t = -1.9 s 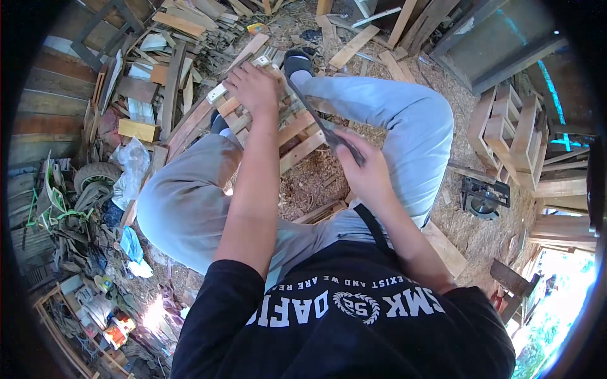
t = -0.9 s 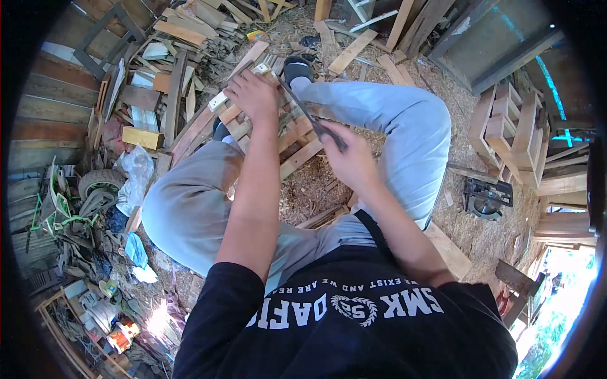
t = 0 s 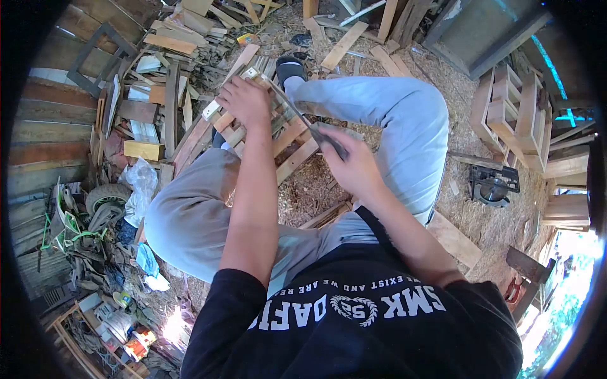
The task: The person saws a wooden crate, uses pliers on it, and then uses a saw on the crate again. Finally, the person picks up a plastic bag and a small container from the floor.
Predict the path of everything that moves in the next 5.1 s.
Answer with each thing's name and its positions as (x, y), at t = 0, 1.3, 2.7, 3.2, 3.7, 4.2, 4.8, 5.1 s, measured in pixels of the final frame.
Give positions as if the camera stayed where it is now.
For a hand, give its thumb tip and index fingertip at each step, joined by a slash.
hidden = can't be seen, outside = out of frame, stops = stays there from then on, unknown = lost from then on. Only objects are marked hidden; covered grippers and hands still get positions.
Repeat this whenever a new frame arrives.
hand saw: (305, 122) (298, 115) (309, 130) (299, 116) (314, 134) (305, 125) (305, 121) (304, 116)
right hand: (327, 150)/(324, 134) (314, 138)/(311, 122) (323, 153)/(322, 137) (316, 137)/(313, 124) (333, 157)/(331, 138) (326, 154)/(323, 137) (323, 150)/(322, 133) (319, 144)/(317, 131)

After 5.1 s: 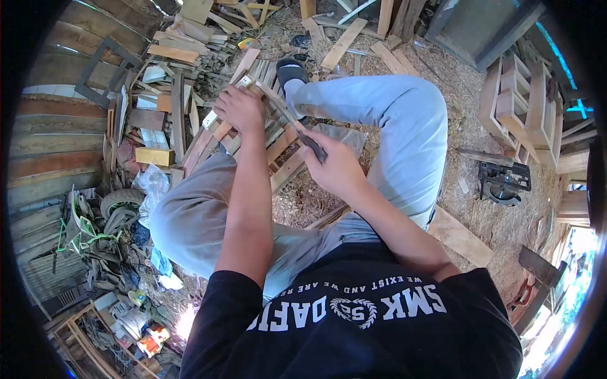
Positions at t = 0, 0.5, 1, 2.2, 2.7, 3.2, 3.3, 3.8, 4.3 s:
hand saw: (291, 123) (301, 126) (302, 140) (284, 123) (287, 125) (294, 133) (295, 133) (278, 117) (285, 126)
slatted wooden crate: (266, 135) (266, 133) (266, 132) (262, 134) (251, 135) (261, 135) (262, 135) (256, 132) (257, 133)
right hand: (307, 150)/(306, 136) (316, 152)/(315, 137) (318, 163)/(318, 144) (294, 140)/(294, 125) (302, 156)/(301, 135) (318, 163)/(319, 145) (319, 162)/(319, 143) (296, 134)/(295, 121) (304, 154)/(301, 136)

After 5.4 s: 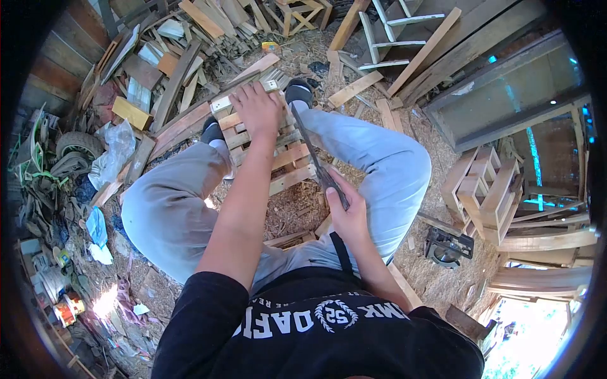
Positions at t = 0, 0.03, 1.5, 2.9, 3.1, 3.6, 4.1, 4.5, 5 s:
hand saw: (314, 158) (313, 157) (435, 147) (460, 248) (391, 144) (337, 153) (343, 164) stops
slatted wooden crate: (266, 140) (265, 140) (267, 140) (264, 154) (269, 150) (271, 143) (269, 140) (269, 140) (264, 138)
small translucent plastic bag: (325, 168) (325, 168) (325, 168) (325, 168) (325, 168) (325, 168) (314, 167) (307, 167) (303, 174)
left hand: (270, 94)/(256, 87) (270, 94)/(256, 88) (268, 98)/(256, 85) (288, 130)/(289, 123) (292, 129)/(294, 118) (276, 106)/(259, 88) (275, 103)/(258, 86) (272, 101)/(260, 85) (268, 101)/(258, 84)
right hand: (329, 189)/(331, 171) (328, 189)/(330, 171) (324, 186)/(328, 167) (382, 174)/(373, 163) (337, 141)/(343, 130) (320, 162)/(325, 165) (315, 177)/(340, 155) (313, 164)/(317, 158) (304, 162)/(321, 157)

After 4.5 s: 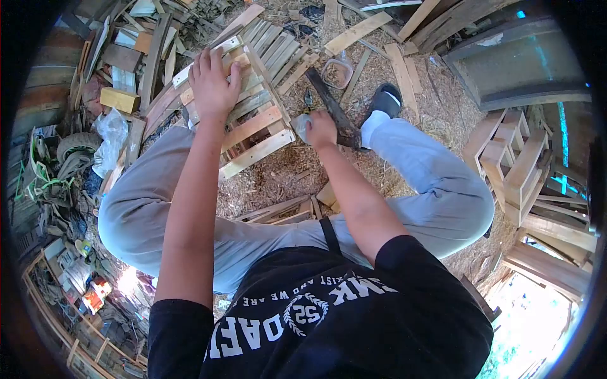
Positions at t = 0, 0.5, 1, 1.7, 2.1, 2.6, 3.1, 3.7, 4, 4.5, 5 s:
slatted wooden crate: (239, 108) (234, 106) (231, 106) (233, 116) (237, 122) (231, 113) (231, 118) (233, 123) stops
green and yellow pliers: (308, 102) (307, 104) (311, 79) outside (332, 36) (319, 104) (300, 83) (303, 88) (301, 88) (306, 97) (308, 110)
small translucent plastic bag: (302, 126) (301, 132) (323, 121) (313, 98) (301, 125) stops
left hand: (236, 62)/(219, 47) (232, 63)/(218, 47) (233, 64)/(216, 48) (250, 99)/(239, 92) (254, 108)/(247, 97) (227, 72)/(212, 59) (229, 78)/(214, 66) (235, 83)/(215, 69) stops
right hand: (309, 123)/(314, 115) (300, 120)/(320, 112) (304, 97)/(316, 97) outside (332, 38)/(332, 50) (339, 118)/(341, 113) (324, 89)/(320, 91) (323, 94)/(323, 90) (323, 95)/(324, 92) (323, 95)/(319, 87) (338, 117)/(316, 108)

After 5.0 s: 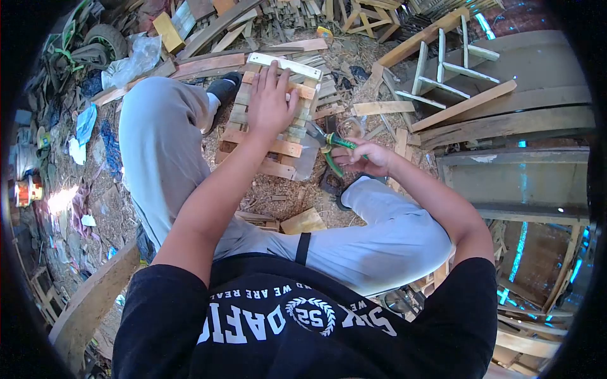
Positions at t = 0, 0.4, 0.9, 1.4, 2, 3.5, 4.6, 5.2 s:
hand saw: (331, 172) (331, 172) (331, 172) (331, 172) (331, 172) (331, 172) (331, 172) (331, 160)
green and yellow pliers: (329, 143) (332, 137) (335, 133) (335, 132) (331, 132) (341, 118) (354, 130) (326, 118)
right hand: (352, 160)/(335, 145) (350, 160)/(343, 151) (351, 158)/(343, 146) (353, 157)/(344, 146) (341, 148)/(339, 143) (359, 131)/(359, 116) (352, 143)/(353, 142) (324, 191)/(328, 187)

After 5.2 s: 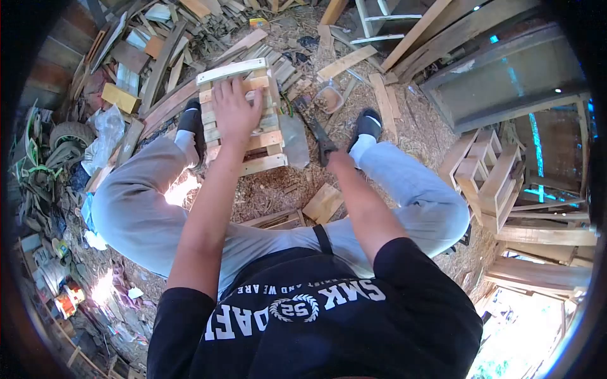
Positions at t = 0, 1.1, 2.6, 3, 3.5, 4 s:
hand saw: (318, 133) (307, 133) (359, 97) stops
slatted wooden crate: (243, 118) (240, 115) (249, 108) (253, 107) stops
right hand: (328, 164)/(330, 158) (323, 172)/(321, 159) (322, 126)/(337, 113) (324, 115)/(340, 90) (330, 102)/(352, 94) (326, 109)/(339, 100)

